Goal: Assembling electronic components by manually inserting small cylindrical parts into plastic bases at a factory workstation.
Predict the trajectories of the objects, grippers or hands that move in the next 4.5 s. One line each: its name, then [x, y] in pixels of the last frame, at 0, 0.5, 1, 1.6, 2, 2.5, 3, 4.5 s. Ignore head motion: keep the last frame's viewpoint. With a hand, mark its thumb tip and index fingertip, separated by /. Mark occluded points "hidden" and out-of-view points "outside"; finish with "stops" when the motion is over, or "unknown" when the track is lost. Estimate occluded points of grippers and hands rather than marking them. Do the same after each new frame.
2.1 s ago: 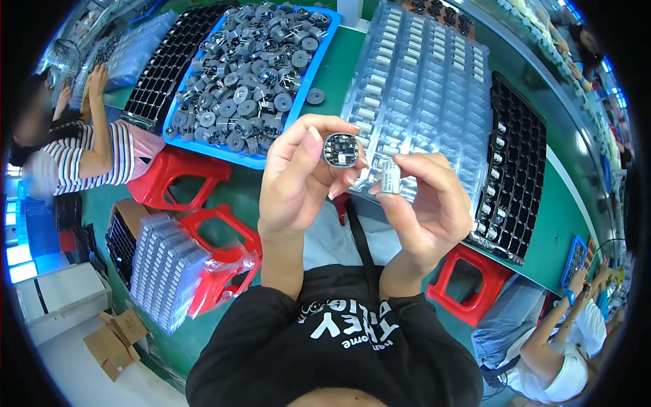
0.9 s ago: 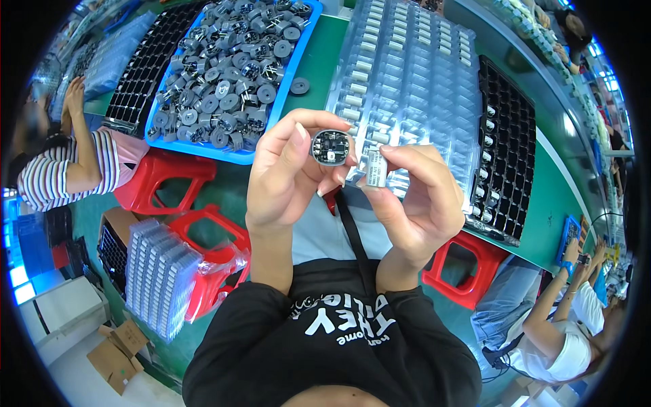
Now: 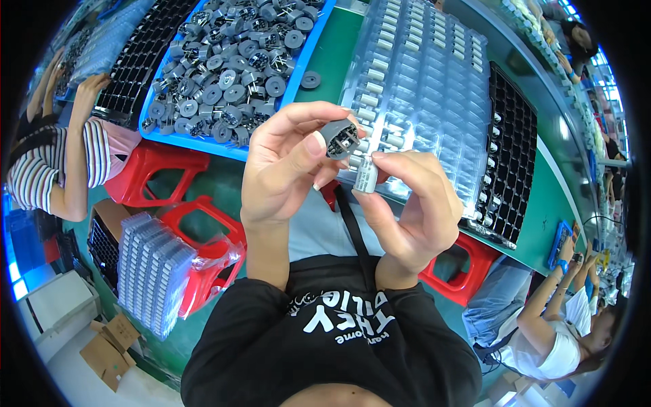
round gray plastic base with pins: [339, 138] [309, 126] [328, 126] [280, 108] [229, 91] [355, 180] [367, 193] [384, 186]
small silver cylindrical component: [366, 174] [375, 169] [384, 173] [397, 169] [431, 175] [380, 199] [383, 198] [387, 190]
left hand: [309, 128]/[340, 107] [271, 111]/[316, 102] [297, 122]/[327, 95] [271, 121]/[267, 88] [217, 98]/[225, 64] [359, 213]/[344, 140] [365, 222]/[364, 169] [377, 203]/[367, 179]
right hand: [360, 180]/[382, 152] [365, 184]/[385, 150] [373, 185]/[395, 151] [388, 185]/[409, 153] [426, 188]/[441, 163] [387, 201]/[403, 184] [392, 203]/[400, 188] [392, 207]/[410, 181]

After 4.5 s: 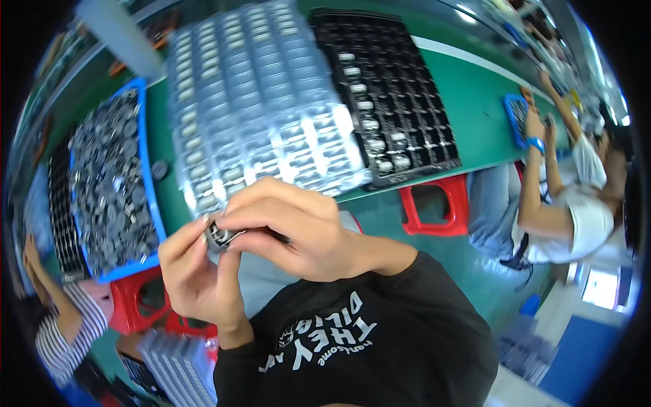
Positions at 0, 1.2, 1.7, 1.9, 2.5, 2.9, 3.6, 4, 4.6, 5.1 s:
round gray plastic base with pins: [220, 235] [402, 142] [407, 146] [401, 143] stops
small silver cylindrical component: [226, 235] [402, 138] [407, 143] [402, 142] stops
round gray plastic base with pins: hidden hidden hidden hidden [115, 208] [127, 200] [137, 202] [140, 205] [145, 208] [151, 216]
left hand: [238, 244]/[199, 241] [132, 201]/[125, 191] [126, 191]/[120, 185] [112, 187]/[103, 185] [97, 208]/[107, 187] [112, 199]/[124, 180] [121, 200]/[133, 183] [123, 202]/[135, 187] [132, 204]/[143, 188] [135, 215]/[144, 197]
right hand: [241, 245]/[227, 220] [406, 141]/[406, 129] [409, 148]/[414, 132] [405, 146]/[410, 128] [409, 145]/[407, 134] [404, 137]/[407, 134] [410, 140]/[410, 133] [404, 141]/[420, 138] [411, 129]/[421, 131] [418, 151]/[413, 144]

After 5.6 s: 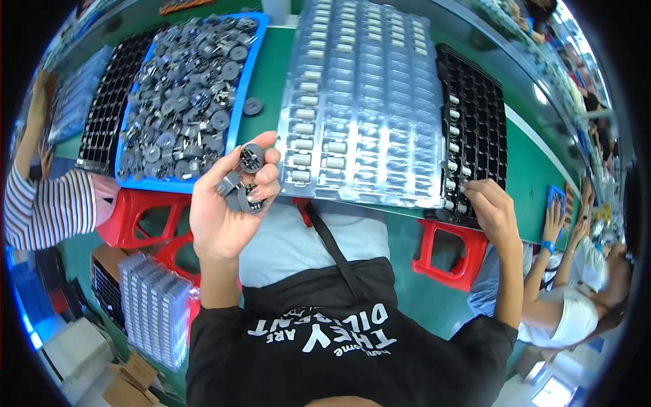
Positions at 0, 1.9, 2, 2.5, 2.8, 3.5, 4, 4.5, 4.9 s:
round gray plastic base with pins: [251, 158] [283, 236] [279, 238] [294, 238] [296, 238] [307, 238] [303, 235] [313, 220] [473, 151]
small silver cylindrical component: [335, 163] [336, 161] [335, 161] [314, 242] [308, 246] [316, 241] [310, 237] [318, 220] [478, 152]
left hand: [233, 152]/[270, 138] [263, 237]/[275, 233] [261, 240]/[272, 234] [271, 236]/[283, 234] [279, 242]/[281, 244] [291, 242]/[291, 243] [286, 235]/[291, 240] [306, 240]/[299, 229] [330, 250]/[331, 236]
right hand: [475, 201]/[473, 194] [353, 146]/[341, 140] [355, 145]/[344, 139] [325, 246]/[316, 225] [318, 249]/[310, 234] [327, 245]/[317, 233] [324, 239]/[312, 228] [335, 228]/[339, 220] [481, 161]/[484, 157]

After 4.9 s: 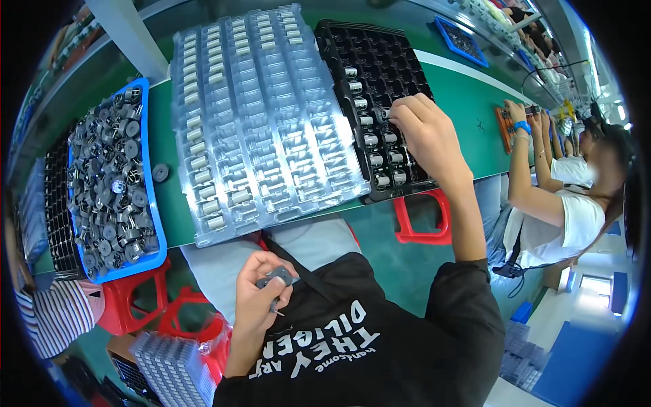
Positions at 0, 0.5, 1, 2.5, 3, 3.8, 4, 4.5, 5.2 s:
round gray plastic base with pins: hidden [283, 271] [243, 282] [216, 290] [216, 291] [206, 285] [245, 260] [388, 100] hidden
small silver cylindrical component: [241, 196] [241, 196] [250, 200] [226, 285] [228, 284] [218, 284] [254, 256] [391, 99] hidden
round gray plastic base with pins: hidden [266, 285] [219, 295] [202, 303] [203, 307] [253, 301] [263, 300] [283, 296] [263, 287]
left hand: [280, 276]/[279, 261] [286, 280]/[294, 258] [256, 298]/[235, 266] [237, 307]/[215, 304] [239, 304]/[218, 307] [229, 288]/[212, 303] [236, 285]/[227, 291] [275, 288]/[281, 281] [273, 284]/[262, 287]
right hand: [403, 121]/[402, 116] [370, 132]/[359, 127] [264, 193]/[245, 192] [242, 279]/[224, 273] [246, 279]/[229, 274] [235, 288]/[231, 276] [273, 253]/[275, 245] [395, 99]/[398, 96] [209, 137]/[196, 135]

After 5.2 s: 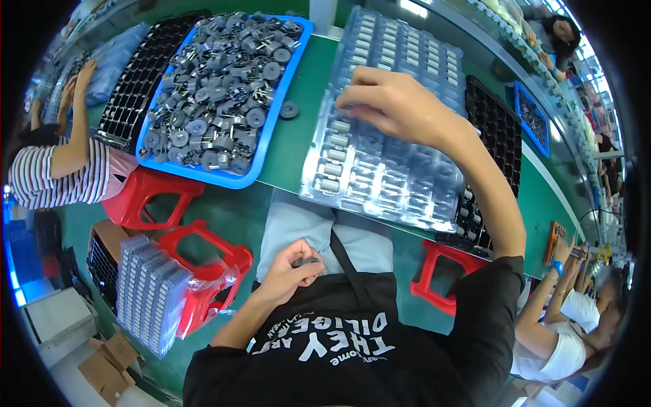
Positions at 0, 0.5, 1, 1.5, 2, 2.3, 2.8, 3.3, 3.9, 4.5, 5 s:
round gray plastic base with pins: [308, 263] [313, 258] [298, 186] [306, 185] [318, 224] [327, 234] [331, 233] [341, 232] [345, 231] [332, 221] [335, 226]
round gray plastic base with pins: hidden hidden [280, 202] [290, 202] [288, 214] [286, 221] [290, 222] [301, 220] [306, 226] [311, 233] hidden
small silver cylindrical component: [344, 112] [352, 106] [383, 211] [365, 200] [349, 219] [344, 241] [358, 241] [367, 238] [368, 238] [372, 241] [381, 234]
left hand: [319, 265]/[307, 262] [311, 249]/[310, 253] [274, 164]/[285, 173] [262, 171]/[291, 153] [279, 219]/[334, 197] [298, 224]/[344, 209] [310, 218]/[347, 213] [321, 213]/[352, 213] [325, 205]/[358, 214] [304, 196]/[350, 202] [306, 209]/[351, 200]
right hand: [360, 111]/[350, 103] [360, 111]/[359, 106] [371, 234]/[390, 184] [350, 220]/[374, 186] [357, 240]/[346, 233] [349, 256]/[349, 252] [368, 256]/[368, 243] [373, 242]/[379, 236] [377, 241]/[382, 235] [374, 242]/[376, 224] [373, 241]/[394, 219]

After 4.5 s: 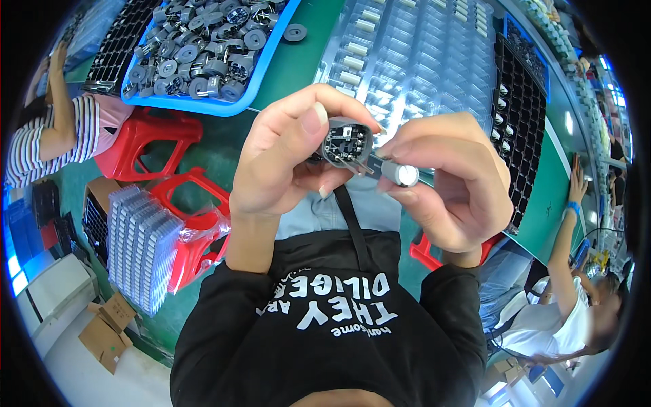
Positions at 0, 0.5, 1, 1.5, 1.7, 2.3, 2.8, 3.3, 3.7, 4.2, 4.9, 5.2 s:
round gray plastic base with pins: [345, 142] [350, 149] [375, 144] [297, 202] [299, 204] [339, 227] [379, 220] [393, 206] [431, 181] [424, 173] [252, 91] [229, 78]
round gray plastic base with pins: [315, 157] hidden hidden hidden hidden hidden hidden hidden [388, 157] [382, 167] [247, 141] [230, 118]
small silver cylindrical component: [399, 173] [410, 166] [420, 155] [409, 203] [404, 220] [389, 266] [401, 233] [412, 211] [469, 211] [447, 190] [537, 270] [466, 160]
left hand: [309, 102]/[369, 124] [312, 116]/[371, 122] [343, 109]/[384, 125] [262, 182]/[315, 186] [273, 185]/[315, 191] [318, 201]/[352, 209] [362, 192]/[386, 203] [387, 168]/[397, 195] [425, 168]/[437, 155] [418, 195]/[434, 139] [193, 62]/[290, 99] [181, 65]/[254, 72]
right hand: [400, 176]/[406, 150] [397, 177]/[430, 146] [432, 158]/[420, 143] [320, 303]/[331, 296] [333, 321]/[338, 312] [388, 279]/[390, 260] [406, 244]/[421, 225] [412, 230]/[433, 215] [466, 224]/[494, 220] [443, 200]/[480, 200] [503, 274]/[563, 280] [450, 173]/[482, 156]

